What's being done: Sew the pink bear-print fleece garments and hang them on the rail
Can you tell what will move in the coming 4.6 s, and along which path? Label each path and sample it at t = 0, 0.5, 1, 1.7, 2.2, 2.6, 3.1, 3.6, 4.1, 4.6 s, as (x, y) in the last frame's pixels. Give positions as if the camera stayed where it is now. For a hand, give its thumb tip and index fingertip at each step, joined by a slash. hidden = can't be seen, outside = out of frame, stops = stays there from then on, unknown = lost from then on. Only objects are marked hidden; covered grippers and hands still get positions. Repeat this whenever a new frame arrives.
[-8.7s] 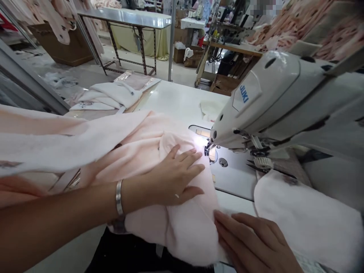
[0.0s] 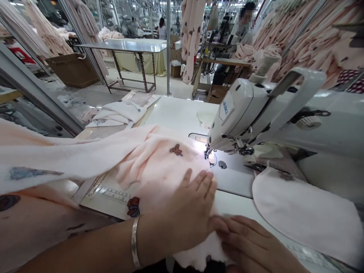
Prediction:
pink bear-print fleece garment: (125, 171) (126, 162) (126, 155) (125, 154) (79, 178) (51, 179) (44, 189) (90, 172) (104, 178) (104, 175)
left hand: (224, 224)/(219, 187) (215, 227)/(217, 202) (201, 176)/(204, 163) (201, 187)/(199, 166) (191, 195)/(196, 197) (190, 240)/(176, 232) (185, 231)/(184, 236) (195, 159)/(193, 161) (197, 198)/(196, 190) (204, 206)/(210, 186)

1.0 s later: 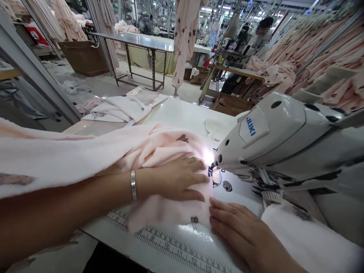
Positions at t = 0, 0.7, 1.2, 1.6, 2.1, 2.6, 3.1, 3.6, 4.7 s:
pink bear-print fleece garment: (119, 159) (119, 157) (54, 185) (8, 189) outside (74, 174) (88, 185) (89, 181) (110, 169)
left hand: (204, 200)/(208, 182) (201, 212)/(201, 184) (191, 227)/(197, 232) outside outside (199, 176)/(195, 177) (195, 228)/(196, 216) (203, 241)/(212, 215) (208, 197)/(208, 191)
right hand: (223, 229)/(210, 221) (211, 233)/(202, 216) outside outside outside unknown

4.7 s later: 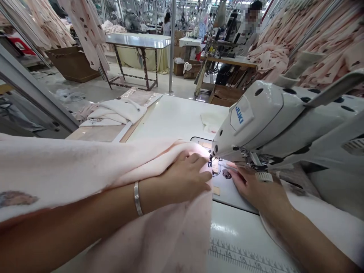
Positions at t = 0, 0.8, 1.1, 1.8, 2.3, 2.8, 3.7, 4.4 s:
pink bear-print fleece garment: (114, 171) (124, 164) (126, 159) (110, 150) (110, 154) (107, 156) (115, 154) (116, 152)
left hand: (209, 186)/(208, 180) (210, 171)/(206, 169) (209, 160)/(203, 163) (206, 134)/(206, 133) (195, 181)/(194, 184) (195, 188)/(191, 189) (206, 166)/(204, 164) (206, 170)/(206, 165)
right hand: (231, 174)/(226, 170) (216, 212)/(205, 205) (215, 200)/(205, 191) (227, 183)/(219, 171) (211, 195)/(202, 187) (205, 195)/(201, 190) (228, 186)/(221, 180) (216, 187)/(213, 183)

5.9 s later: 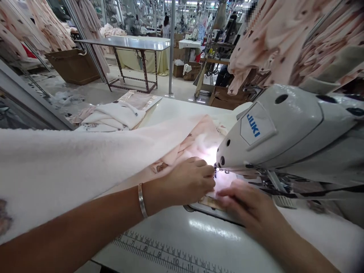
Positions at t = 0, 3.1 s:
pink bear-print fleece garment: (114, 163) outside
left hand: (214, 188)/(207, 189) (107, 143)/(106, 133)
right hand: (227, 192)/(222, 193) outside/(260, 245)

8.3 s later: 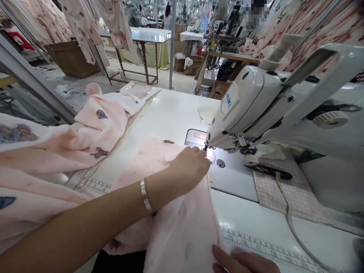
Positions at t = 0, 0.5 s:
pink bear-print fleece garment: (102, 178) (111, 166)
left hand: (199, 171)/(201, 172) (207, 179)/(208, 161)

